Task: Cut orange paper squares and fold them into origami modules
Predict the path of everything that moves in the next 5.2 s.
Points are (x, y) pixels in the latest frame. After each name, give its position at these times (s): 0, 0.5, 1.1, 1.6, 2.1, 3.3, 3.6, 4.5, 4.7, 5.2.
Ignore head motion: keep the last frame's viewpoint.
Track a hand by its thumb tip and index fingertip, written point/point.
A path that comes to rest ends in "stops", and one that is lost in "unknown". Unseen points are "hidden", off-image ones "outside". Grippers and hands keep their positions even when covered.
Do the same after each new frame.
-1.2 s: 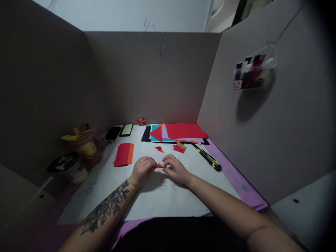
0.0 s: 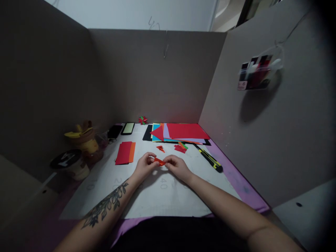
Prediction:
orange folded paper module: (160, 162) (159, 162) (159, 162) (159, 163) (158, 163) (156, 162) (157, 163) (166, 161) stops

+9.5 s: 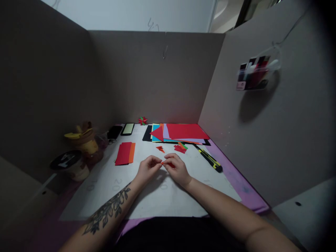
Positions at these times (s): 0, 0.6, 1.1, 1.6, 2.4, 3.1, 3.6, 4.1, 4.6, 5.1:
orange folded paper module: (163, 163) (167, 163) (169, 162) (164, 164) (166, 154) (159, 159) (160, 158) (165, 153) (161, 158) (161, 157)
left hand: (161, 164)/(160, 163) (161, 163)/(157, 162) (162, 164)/(157, 162) (160, 164)/(156, 163) (163, 162)/(157, 162) (163, 158)/(161, 156) (162, 159)/(159, 158) (148, 152)/(148, 157) (153, 152)/(150, 156) (159, 159)/(161, 158)
right hand: (166, 164)/(164, 165) (166, 163)/(166, 163) (166, 162)/(169, 158) (166, 162)/(165, 164) (163, 157)/(165, 158) (163, 156)/(162, 154) (165, 154)/(166, 151) (170, 150)/(171, 149) (168, 156)/(168, 154) (166, 157)/(162, 156)

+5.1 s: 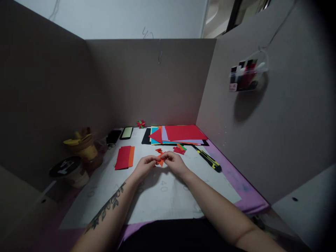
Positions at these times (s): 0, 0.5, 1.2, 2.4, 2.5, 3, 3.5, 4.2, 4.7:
left hand: (158, 162)/(161, 160) (160, 162)/(159, 160) (159, 161)/(158, 160) (158, 161)/(159, 162) (158, 161)/(159, 163) (158, 161)/(159, 161) (154, 157)/(154, 158) (156, 160)/(158, 155) (158, 161)/(159, 159)

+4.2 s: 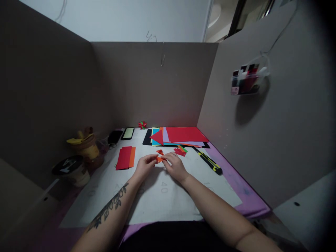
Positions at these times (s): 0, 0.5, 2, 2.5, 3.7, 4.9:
left hand: (157, 161)/(159, 156) (159, 162)/(160, 160) (160, 161)/(161, 161) (161, 163)/(162, 163) (157, 161)/(158, 163) (162, 170)/(160, 164)
right hand: (165, 161)/(160, 158) (165, 161)/(160, 160) (163, 160)/(162, 161) (163, 163)/(163, 165) (164, 161)/(162, 160) (165, 159)/(168, 157)

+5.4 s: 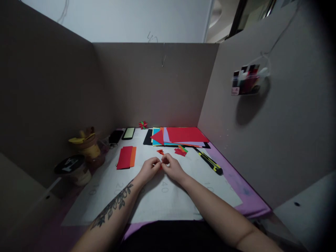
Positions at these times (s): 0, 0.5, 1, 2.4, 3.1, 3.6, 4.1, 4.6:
orange folded paper module: (161, 165) (159, 161) (160, 166) (161, 159) (162, 157) (154, 150) stops
left hand: (160, 163)/(161, 167) (155, 158)/(155, 163) (160, 162)/(159, 167) (160, 163)/(160, 165) (158, 161)/(159, 165) (119, 156)/(120, 154) (132, 162)/(130, 154) (124, 157)/(126, 151)
right hand: (163, 164)/(162, 162) (165, 161)/(165, 159) (161, 165)/(162, 166) (161, 162)/(164, 164) (166, 155)/(168, 158) (156, 149)/(156, 149) (140, 174)/(138, 171) (133, 174)/(131, 170)

